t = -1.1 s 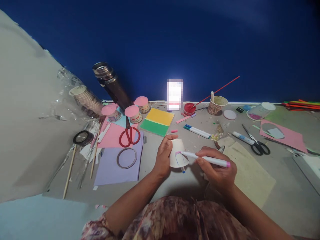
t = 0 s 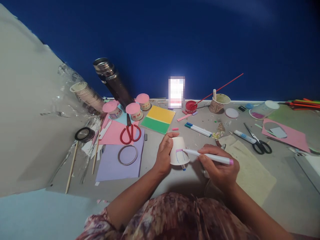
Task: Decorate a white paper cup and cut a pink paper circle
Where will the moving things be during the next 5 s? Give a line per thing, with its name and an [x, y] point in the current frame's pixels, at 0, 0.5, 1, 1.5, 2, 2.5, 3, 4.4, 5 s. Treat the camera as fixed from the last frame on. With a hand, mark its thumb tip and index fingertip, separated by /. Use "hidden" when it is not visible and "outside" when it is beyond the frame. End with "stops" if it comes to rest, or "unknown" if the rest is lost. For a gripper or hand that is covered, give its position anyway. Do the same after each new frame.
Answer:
pink marker: [209, 157] [208, 156] [206, 157] [209, 157] [209, 157] [211, 157] [211, 158] [206, 163] [207, 158]
right hand: [200, 153]/[197, 155] [200, 154]/[198, 155] [199, 155]/[196, 156] [200, 153]/[198, 155] [201, 153]/[198, 156] [201, 153]/[199, 156] [201, 155]/[198, 158] [197, 161]/[195, 167] [200, 157]/[198, 159]

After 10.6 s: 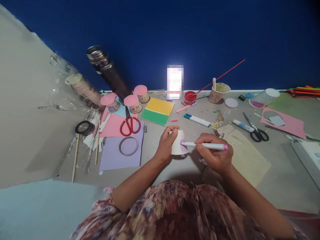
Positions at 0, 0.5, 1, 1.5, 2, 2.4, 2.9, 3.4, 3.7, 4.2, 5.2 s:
left hand: [179, 128]/[179, 129] [179, 127]/[178, 129] [179, 128]/[179, 130] [180, 128]/[180, 130] [180, 129]/[180, 130] [180, 129]/[180, 130] [180, 129]/[181, 130] [181, 129]/[181, 130] [179, 130]/[180, 131] [171, 125]/[178, 127] [173, 126]/[179, 127]
right hand: [196, 144]/[195, 147] [197, 147]/[196, 152] [196, 147]/[196, 153] [198, 143]/[197, 146] [196, 148]/[196, 154] [198, 144]/[197, 148] stops

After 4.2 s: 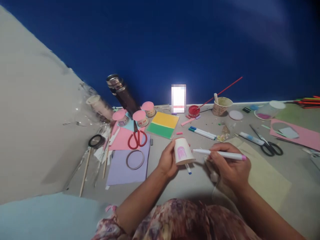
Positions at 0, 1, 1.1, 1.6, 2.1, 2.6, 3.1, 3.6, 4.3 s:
white paper cup: [183, 151] [184, 155] [184, 155] [184, 155] [183, 155] [179, 146] [169, 142] [170, 150] [162, 143]
pink marker: [214, 161] [216, 161] [216, 160] [216, 161] [215, 163] [221, 149] [211, 147] [207, 146] [202, 137]
left hand: [177, 138]/[185, 141] [180, 140]/[185, 141] [180, 140]/[185, 141] [179, 140]/[185, 140] [179, 140]/[184, 140] [172, 135]/[172, 136] [165, 134]/[164, 130] [169, 155]/[165, 138] [163, 140]/[159, 136]

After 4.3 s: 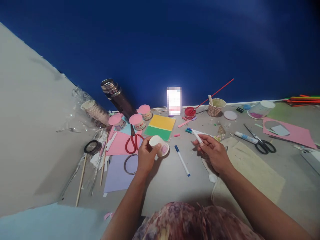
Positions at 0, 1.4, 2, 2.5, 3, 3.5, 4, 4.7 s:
white paper cup: [159, 145] [162, 147] [162, 147] [162, 147] [162, 147] [168, 139] [164, 136] [170, 138]
pink marker: [198, 138] [199, 140] [195, 144] [196, 144] [189, 137] [190, 140] stops
pink marker cap: [177, 135] [180, 133] [183, 138] [186, 136] [181, 132] stops
left hand: [160, 143]/[156, 138] [179, 133]/[176, 132] [185, 140]/[182, 139] [186, 137]/[185, 136] [160, 151]/[155, 134] [162, 132]/[168, 130] [158, 130]/[167, 129] [170, 137]/[169, 130]
right hand: [197, 142]/[195, 137] [196, 143]/[193, 140] [193, 146]/[189, 144] [193, 146]/[190, 146] [193, 142]/[188, 137] [196, 141]/[193, 141] [209, 132]/[207, 133] [200, 139]/[200, 141]

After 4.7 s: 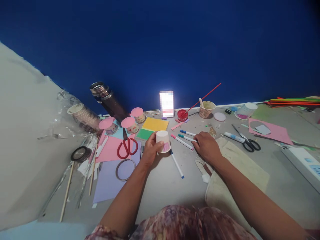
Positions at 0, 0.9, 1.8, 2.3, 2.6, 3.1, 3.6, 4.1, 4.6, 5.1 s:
white paper cup: [163, 141] [171, 147] [171, 147] [171, 147] [170, 145] [168, 146] [170, 148] stops
teal marker: [188, 139] [190, 137] [208, 135] [208, 134] [208, 135] [196, 148] [192, 152] stops
teal marker cap: [181, 135] [178, 134] [153, 156] [167, 161] [167, 161] hidden hidden hidden hidden hidden
left hand: [164, 140]/[162, 133] [164, 142]/[162, 133] [153, 158]/[157, 159] [169, 154]/[166, 136] [168, 143]/[166, 136] [162, 137]/[172, 138] [165, 139]/[174, 139] stops
right hand: [193, 141]/[193, 142] [194, 139]/[191, 139] [208, 133]/[208, 139] [210, 129]/[208, 132] [209, 130]/[205, 133] [195, 146]/[194, 146] [191, 151]/[192, 153] [191, 153]/[191, 154] [189, 154]/[189, 155] [190, 150]/[191, 153]

